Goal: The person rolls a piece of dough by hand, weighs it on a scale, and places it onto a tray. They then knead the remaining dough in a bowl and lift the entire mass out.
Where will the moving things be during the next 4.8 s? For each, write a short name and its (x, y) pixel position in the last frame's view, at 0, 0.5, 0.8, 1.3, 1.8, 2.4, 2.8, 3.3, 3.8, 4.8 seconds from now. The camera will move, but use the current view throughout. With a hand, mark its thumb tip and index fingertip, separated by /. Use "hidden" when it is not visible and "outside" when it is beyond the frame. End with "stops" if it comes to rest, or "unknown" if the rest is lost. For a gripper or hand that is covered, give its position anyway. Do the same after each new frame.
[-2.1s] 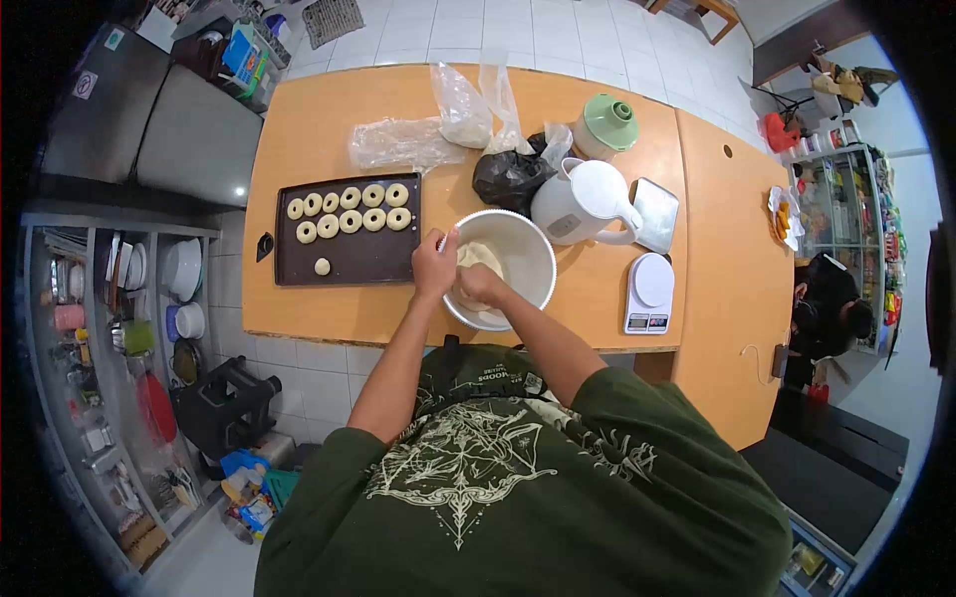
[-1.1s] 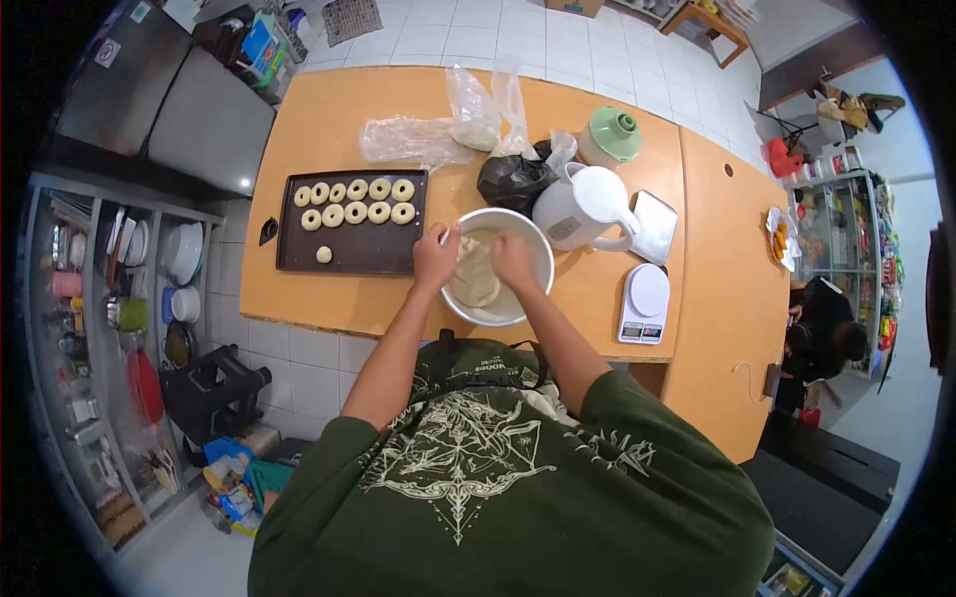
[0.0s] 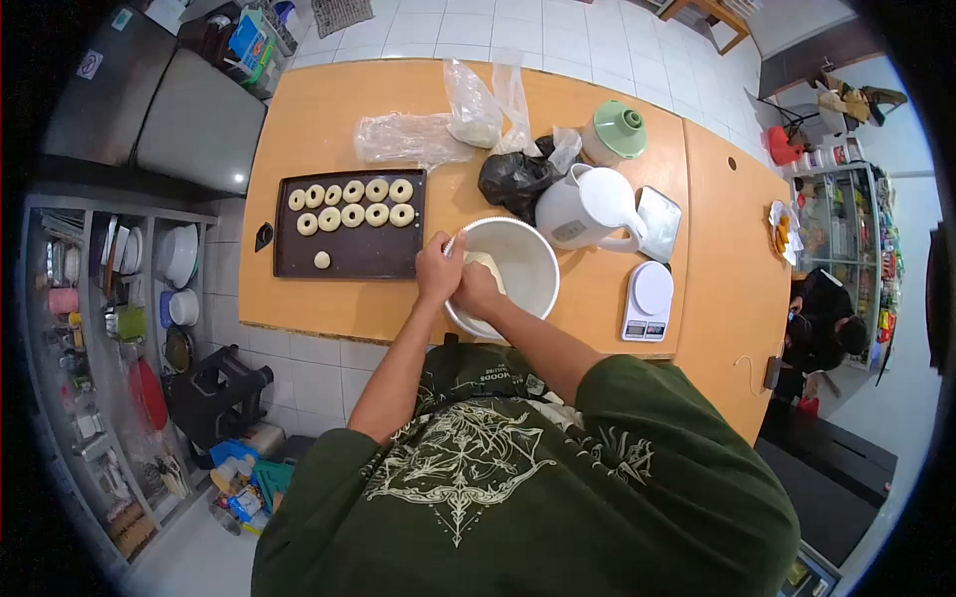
left hand: (464, 230)/(451, 244) (462, 228)/(448, 245) (461, 229)/(450, 247) (461, 227)/(450, 245) (465, 214)/(455, 225) stops
right hand: (452, 285)/(456, 282) (475, 258)/(474, 270) (454, 291)/(469, 295) (476, 258)/(475, 275) (503, 248)/(509, 252) (488, 280)/(487, 275) (482, 294)/(484, 292) (467, 251)/(475, 247) (468, 285)/(475, 289) (460, 294)/(473, 302)

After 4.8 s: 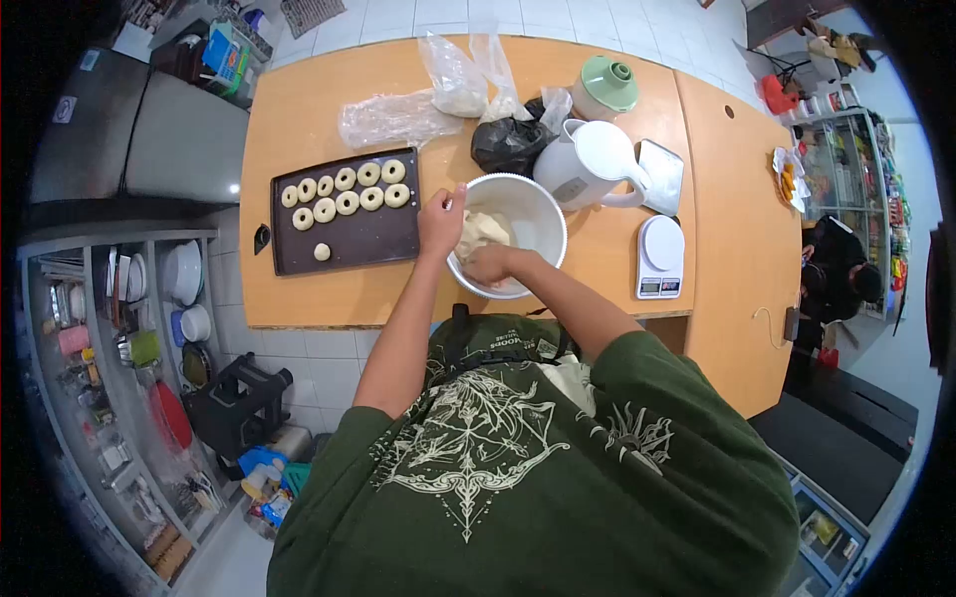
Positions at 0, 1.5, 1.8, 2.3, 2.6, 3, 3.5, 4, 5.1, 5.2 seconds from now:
pale dough mass: (482, 240) (478, 235) (476, 231) (485, 250) (485, 259) (487, 263) (488, 252) (486, 236) stops
right hand: (465, 267)/(480, 274) (476, 246)/(478, 246) (473, 242)/(475, 242) (479, 197)/(483, 199) (472, 238)/(475, 230) (503, 270)/(502, 267) (461, 226)/(468, 231) (466, 257)/(479, 261) (481, 208)/(483, 214) (485, 186)/(489, 187)

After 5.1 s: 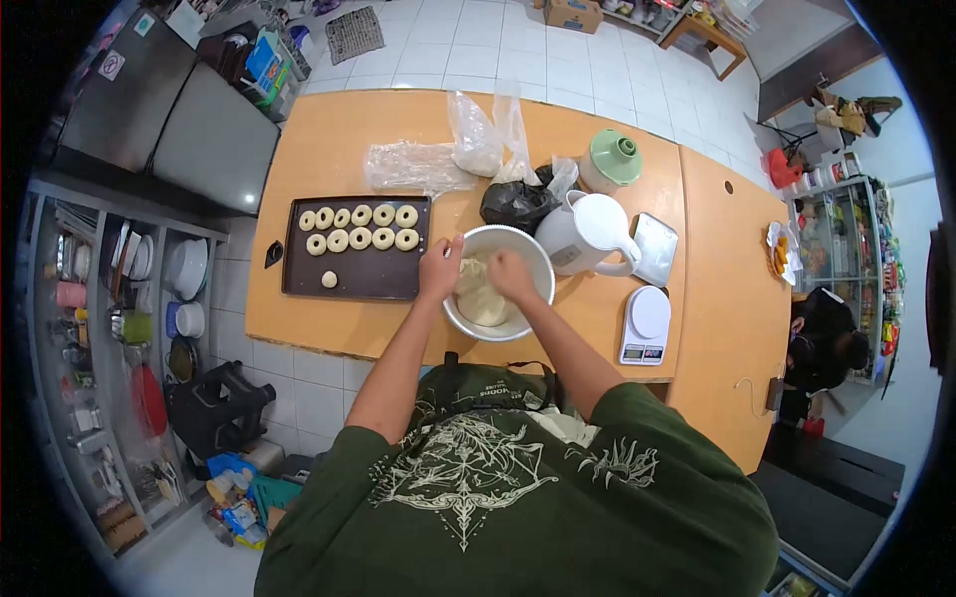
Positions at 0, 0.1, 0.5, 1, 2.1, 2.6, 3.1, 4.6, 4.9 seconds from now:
pale dough mass: (481, 294) (482, 291) (480, 303) (470, 302) (485, 304) (488, 315) (493, 304) (478, 306) (480, 299)
right hand: (482, 263)/(484, 269) (489, 243)/(492, 244) (475, 280)/(477, 270) (479, 313)/(480, 314) (464, 265)/(470, 265) (505, 328)/(507, 328) (468, 300)/(472, 302) (483, 324)/(483, 322) (466, 309)/(474, 308)

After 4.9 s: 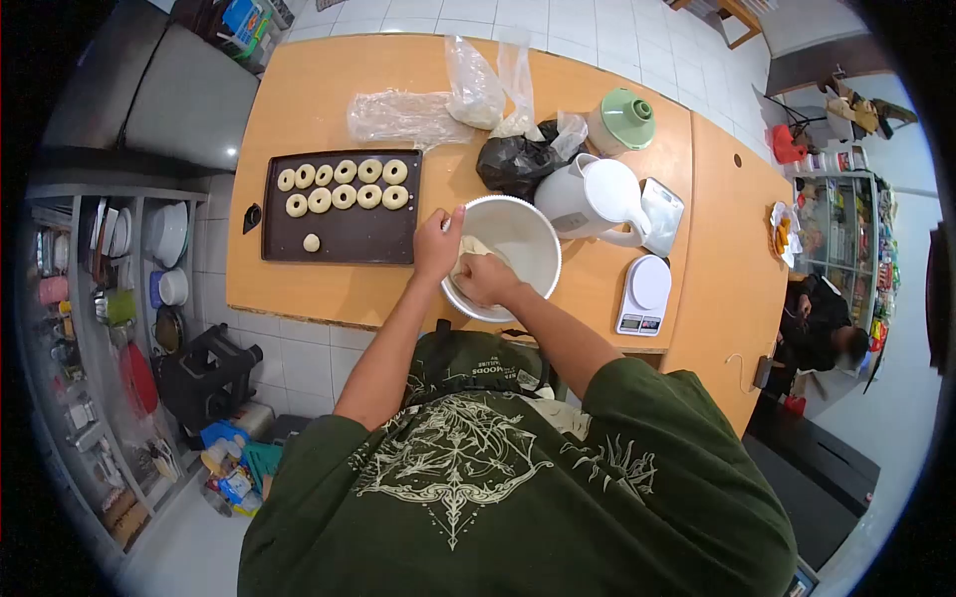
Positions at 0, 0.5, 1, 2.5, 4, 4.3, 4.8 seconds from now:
pale dough mass: (475, 264) (480, 270) (482, 256) (473, 281) (478, 273) (475, 292) (477, 274)
right hand: (460, 276)/(468, 274) (467, 243)/(471, 253) (454, 259)/(468, 270) (490, 296)/(490, 295) (469, 221)/(472, 221) (491, 290)/(491, 285) (469, 286)/(475, 284)

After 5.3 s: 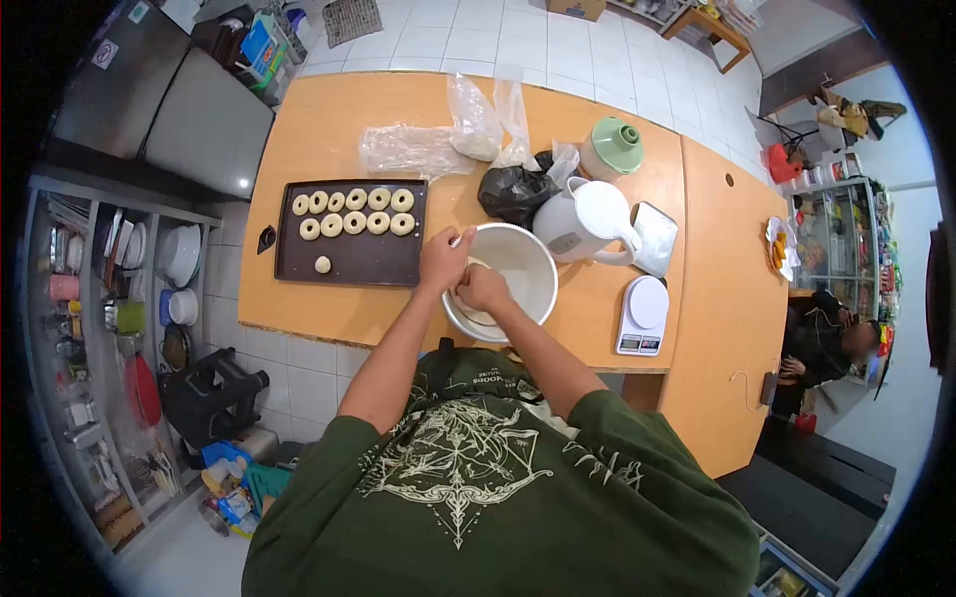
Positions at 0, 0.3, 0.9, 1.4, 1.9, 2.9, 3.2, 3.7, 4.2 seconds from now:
right hand: (458, 283)/(466, 276) (489, 249)/(494, 249) (499, 317)/(498, 313) (467, 299)/(470, 297) (468, 284)/(473, 286) (470, 295)/(473, 291) (457, 271)/(464, 261) (470, 248)/(477, 238) (475, 294)/(484, 283)

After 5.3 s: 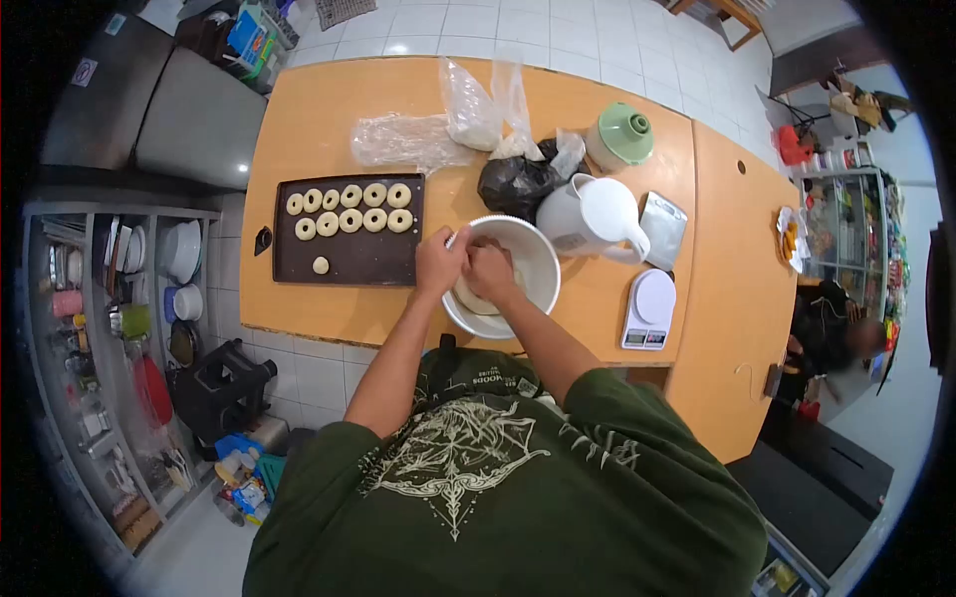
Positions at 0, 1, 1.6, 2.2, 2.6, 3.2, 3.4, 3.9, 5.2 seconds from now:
right hand: (465, 250)/(469, 249) (452, 265)/(459, 259) (480, 251)/(485, 245) (456, 268)/(466, 251) (458, 251)/(466, 240) (477, 280)/(479, 272) (487, 284)/(492, 271) (453, 269)/(463, 258) (473, 278)/(485, 252)

